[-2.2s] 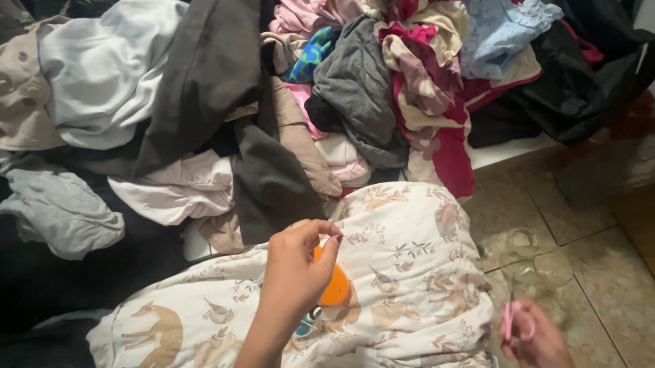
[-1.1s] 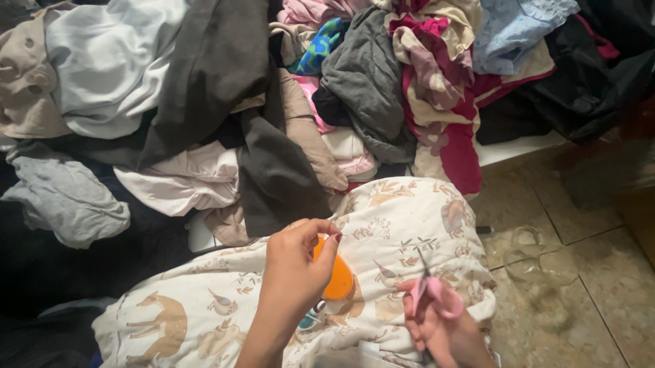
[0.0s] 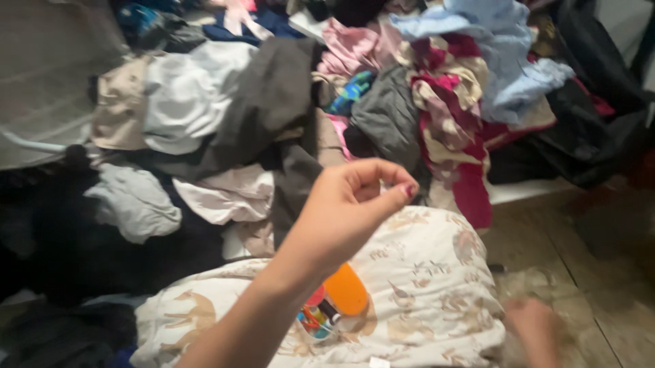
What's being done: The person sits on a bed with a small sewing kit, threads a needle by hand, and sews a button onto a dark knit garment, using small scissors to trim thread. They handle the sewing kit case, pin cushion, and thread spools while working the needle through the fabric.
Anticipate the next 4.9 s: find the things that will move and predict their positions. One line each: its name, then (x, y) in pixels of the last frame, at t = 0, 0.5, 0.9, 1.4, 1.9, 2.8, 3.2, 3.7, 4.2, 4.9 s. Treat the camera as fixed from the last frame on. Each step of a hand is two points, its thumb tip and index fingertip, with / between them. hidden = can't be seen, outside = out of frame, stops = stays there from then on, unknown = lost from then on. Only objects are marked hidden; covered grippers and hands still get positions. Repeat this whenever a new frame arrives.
thin sewing thread with needle: (381, 218) (381, 231) (362, 219) (367, 199) (387, 198) (378, 248) (372, 244) (372, 252) (369, 258) (372, 263)
left hand: (412, 190)/(415, 187) (372, 232)/(374, 227) (334, 241)/(339, 238) (314, 225)/(316, 250) (322, 265)/(331, 266) (367, 237)/(387, 248) (359, 249)/(370, 252) (361, 258)/(363, 247) (356, 261)/(333, 254) (362, 266)/(335, 253)
right hand: (510, 298)/(521, 302) (392, 245)/(383, 246) (399, 189)/(394, 196) (470, 74)/(467, 104) (481, 92)/(479, 110) (387, 263)/(384, 253) (386, 244)/(380, 249) (382, 262)/(378, 261) (380, 264)/(380, 261) (384, 274)/(373, 270)

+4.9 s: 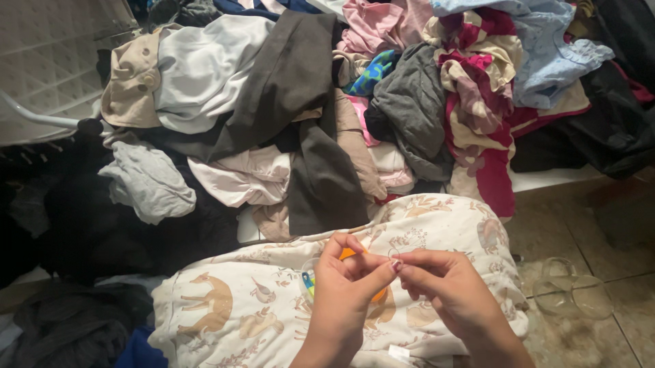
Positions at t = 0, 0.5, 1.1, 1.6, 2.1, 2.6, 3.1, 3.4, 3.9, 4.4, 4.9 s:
thin sewing thread with needle: (397, 261) (401, 261) (378, 243) (377, 248) (379, 250) (379, 251) (386, 255) (392, 263) (397, 269) (401, 263) (406, 262)
left hand: (389, 265)/(359, 251) (392, 269)/(362, 251) (366, 244)/(344, 238) (365, 248)/(348, 243) (367, 249)/(342, 246) (368, 252)/(346, 257) (377, 265)/(364, 266) (386, 267)/(356, 262) (389, 278)/(364, 282) (391, 276)/(367, 281) (396, 274)/(366, 274)
right hand: (407, 272)/(395, 267) (407, 263)/(403, 252) (390, 245)/(384, 238) (389, 252)/(388, 261) (393, 249)/(392, 267) (390, 251)/(390, 265) (396, 248)/(396, 266) (437, 235)/(416, 242) (404, 263)/(399, 271) (412, 237)/(404, 240) (434, 209)/(427, 224)

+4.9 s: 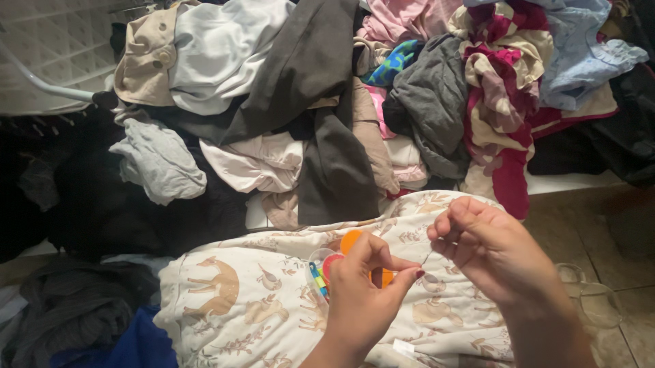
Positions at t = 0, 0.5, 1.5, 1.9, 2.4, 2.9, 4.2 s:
thin sewing thread with needle: (428, 257) (431, 251) (428, 261) (432, 262) (430, 264) (436, 262) (418, 269)
left hand: (417, 269)/(386, 266) (414, 269)/(391, 262) (419, 280)/(404, 245) (431, 283)/(427, 251) (423, 277)/(425, 268) (422, 275)/(428, 259) (404, 265)/(406, 258)
right hand: (460, 204)/(451, 219) (474, 198)/(465, 211) (437, 239)/(431, 242) (438, 240)/(431, 241) (448, 255)/(440, 258) (451, 250)/(442, 249) (435, 278)/(424, 275)

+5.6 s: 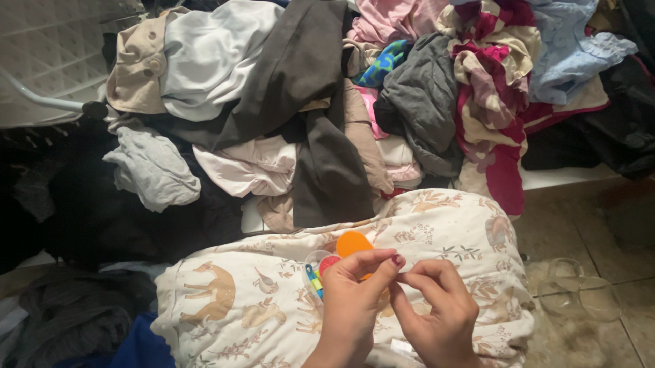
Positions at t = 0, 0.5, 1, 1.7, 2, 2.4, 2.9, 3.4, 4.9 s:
thin sewing thread with needle: (399, 272) (417, 270) (415, 278) (416, 285) (411, 283) (410, 281) (406, 280) (411, 284) (419, 265)
left hand: (395, 262)/(395, 254) (403, 272)/(405, 265) (413, 283)/(414, 278) (412, 293)/(415, 280) (402, 287)/(403, 279) (405, 288)/(410, 275) (396, 279)/(384, 259) (396, 280)/(384, 260) (393, 278)/(380, 256)
right hand: (395, 285)/(403, 274) (431, 282)/(427, 277) (425, 283)/(419, 281) (429, 281)/(422, 292) (431, 278)/(421, 292) (430, 274)/(414, 277) (420, 277)/(406, 274) (422, 293)/(416, 274) (453, 256)/(446, 256)

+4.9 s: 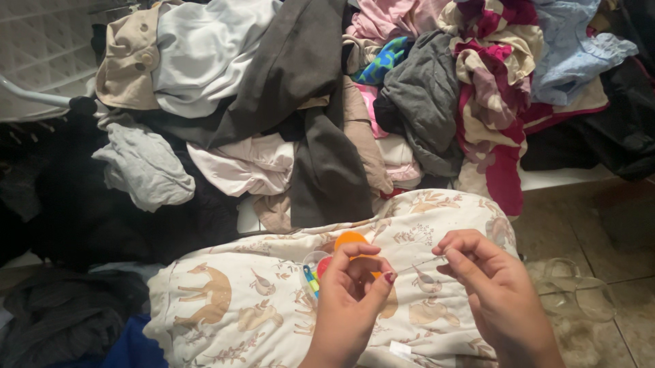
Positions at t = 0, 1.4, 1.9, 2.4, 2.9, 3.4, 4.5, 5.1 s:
thin sewing thread with needle: (419, 264) (416, 271) (412, 272) (412, 271) (408, 278) (417, 270) (409, 273) (408, 273)
left hand: (392, 278)/(379, 255) (404, 274)/(402, 276) (395, 278)/(398, 279) (403, 283)/(398, 272) (406, 292)/(399, 277) (400, 293)/(396, 274) (403, 278)/(400, 275) (401, 272)/(399, 271)
right hand: (453, 255)/(446, 255) (435, 276)/(429, 273) (445, 279)/(440, 278) (430, 283)/(426, 259) (418, 290)/(410, 269) (430, 283)/(428, 269) (419, 288)/(415, 276) (418, 294)/(412, 287)

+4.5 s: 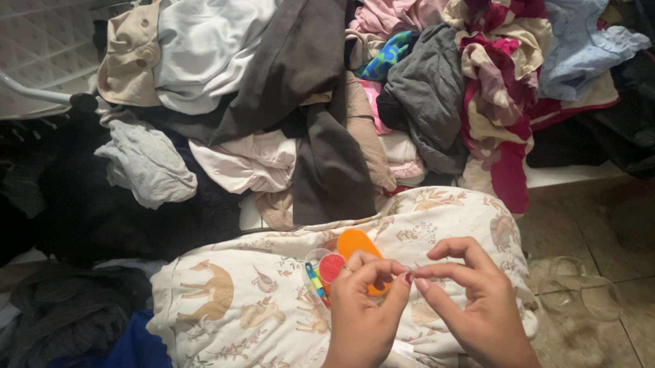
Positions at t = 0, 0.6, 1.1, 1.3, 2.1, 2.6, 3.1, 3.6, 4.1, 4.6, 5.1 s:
thin sewing thread with needle: (412, 274) (411, 274) (408, 277) (410, 278) (428, 282) (427, 288) (418, 286) (421, 287) (424, 284) (420, 284) (414, 279)
left hand: (406, 279)/(403, 276) (404, 273)/(402, 272) (400, 268)/(399, 269) (389, 279)/(387, 265) (418, 294)/(426, 275) (420, 297)/(422, 283) (413, 291)/(418, 298) (410, 294)/(418, 304) (391, 292)/(417, 294) (403, 288)/(415, 299) (384, 282)/(411, 302)
right hand: (422, 289)/(419, 277) (421, 295)/(415, 288) (422, 296)/(414, 289) (423, 295)/(416, 288) (450, 281)/(440, 290) (445, 284)/(436, 290) (436, 290)/(428, 294) (440, 283)/(430, 288) (442, 286)/(432, 288) (443, 284)/(436, 288) (446, 284)/(440, 289)

